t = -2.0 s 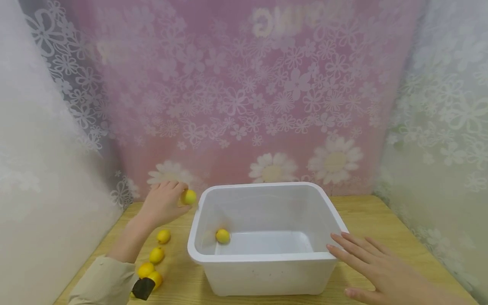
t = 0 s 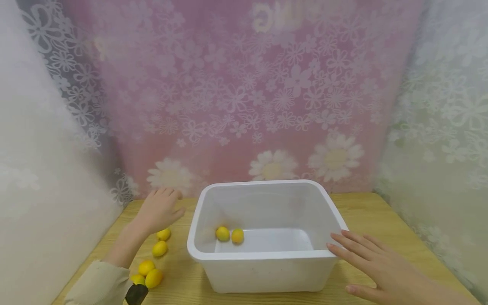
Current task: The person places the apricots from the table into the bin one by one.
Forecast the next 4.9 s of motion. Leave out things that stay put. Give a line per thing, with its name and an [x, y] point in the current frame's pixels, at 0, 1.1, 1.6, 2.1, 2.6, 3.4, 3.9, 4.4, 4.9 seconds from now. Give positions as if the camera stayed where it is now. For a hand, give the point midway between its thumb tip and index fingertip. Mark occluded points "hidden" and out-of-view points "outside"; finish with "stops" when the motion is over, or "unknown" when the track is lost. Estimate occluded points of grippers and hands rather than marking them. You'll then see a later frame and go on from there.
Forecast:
yellow apricot: [159, 249] [160, 248] [162, 247] [162, 247] [154, 234] [166, 214] [180, 200] [207, 198] [223, 201]
left hand: [188, 204] [166, 243] [170, 245] [170, 247] [164, 232] [175, 210] [188, 199] [213, 198] [229, 201]

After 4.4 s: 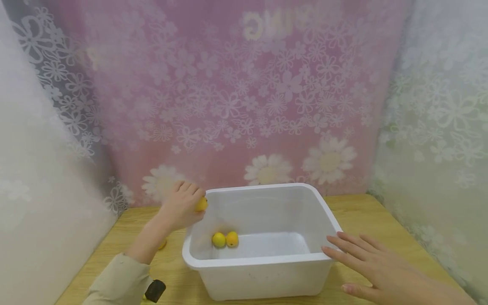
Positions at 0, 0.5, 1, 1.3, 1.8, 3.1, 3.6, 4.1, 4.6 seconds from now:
yellow apricot: [200, 204] [216, 207] [224, 245] [224, 245] hidden hidden hidden hidden hidden
yellow apricot: [162, 244] [162, 244] [162, 244] [162, 244] [162, 244] [163, 243] [164, 247] [156, 242] [155, 230]
left hand: [208, 203] [224, 206] [222, 202] [204, 203] [174, 219] [172, 242] [171, 247] [167, 241] [164, 229]

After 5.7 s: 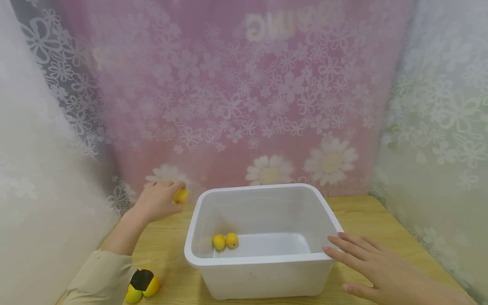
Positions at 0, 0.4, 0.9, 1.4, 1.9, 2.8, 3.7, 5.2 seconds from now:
yellow apricot: [181, 196] [199, 198] [218, 205] [227, 210] [270, 251] stops
yellow apricot: [144, 276] [144, 276] [144, 276] [144, 276] [144, 276] [144, 276] [144, 276] [149, 266]
left hand: [189, 197] [206, 200] [224, 210] [233, 214] [236, 210] [180, 210] [156, 257] [158, 265]

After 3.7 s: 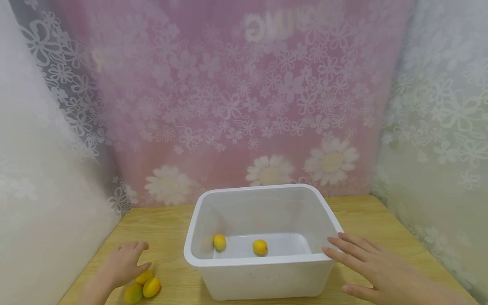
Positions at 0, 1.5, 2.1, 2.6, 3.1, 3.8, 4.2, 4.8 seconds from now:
yellow apricot: [144, 276] [148, 267] [150, 245] [155, 232] [165, 223] [186, 211] [206, 208] [223, 239]
left hand: [156, 257] [158, 265] [158, 247] [163, 232] [173, 223] [193, 212] [213, 209] [222, 207]

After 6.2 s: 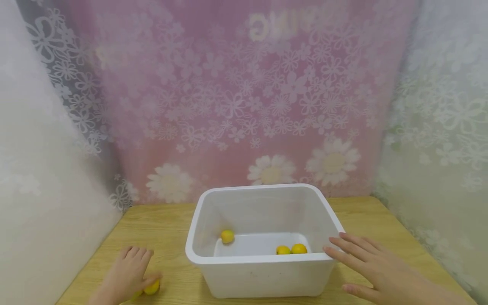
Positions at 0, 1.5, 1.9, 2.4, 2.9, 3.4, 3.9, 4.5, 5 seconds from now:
yellow apricot: [152, 286] [159, 263] [166, 248] [171, 232] [178, 216] [189, 208] [204, 203] [275, 246] [275, 246]
left hand: [163, 264] [168, 266] [174, 252] [178, 235] [185, 218] [196, 207] [211, 204] [222, 200] [196, 204]

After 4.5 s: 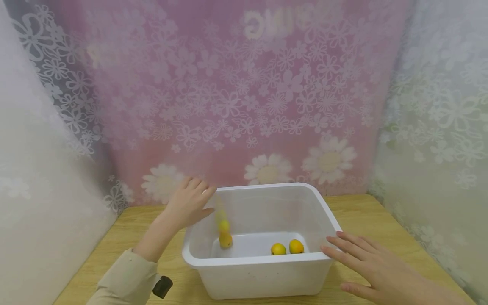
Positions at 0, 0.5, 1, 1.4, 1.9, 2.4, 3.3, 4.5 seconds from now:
yellow-green apricot: [132, 292] [132, 292] [132, 292] [132, 292] [133, 291] [137, 285] [145, 273] [163, 223]
left hand: [218, 201] [192, 205] [158, 234] [147, 270] [144, 300] unknown

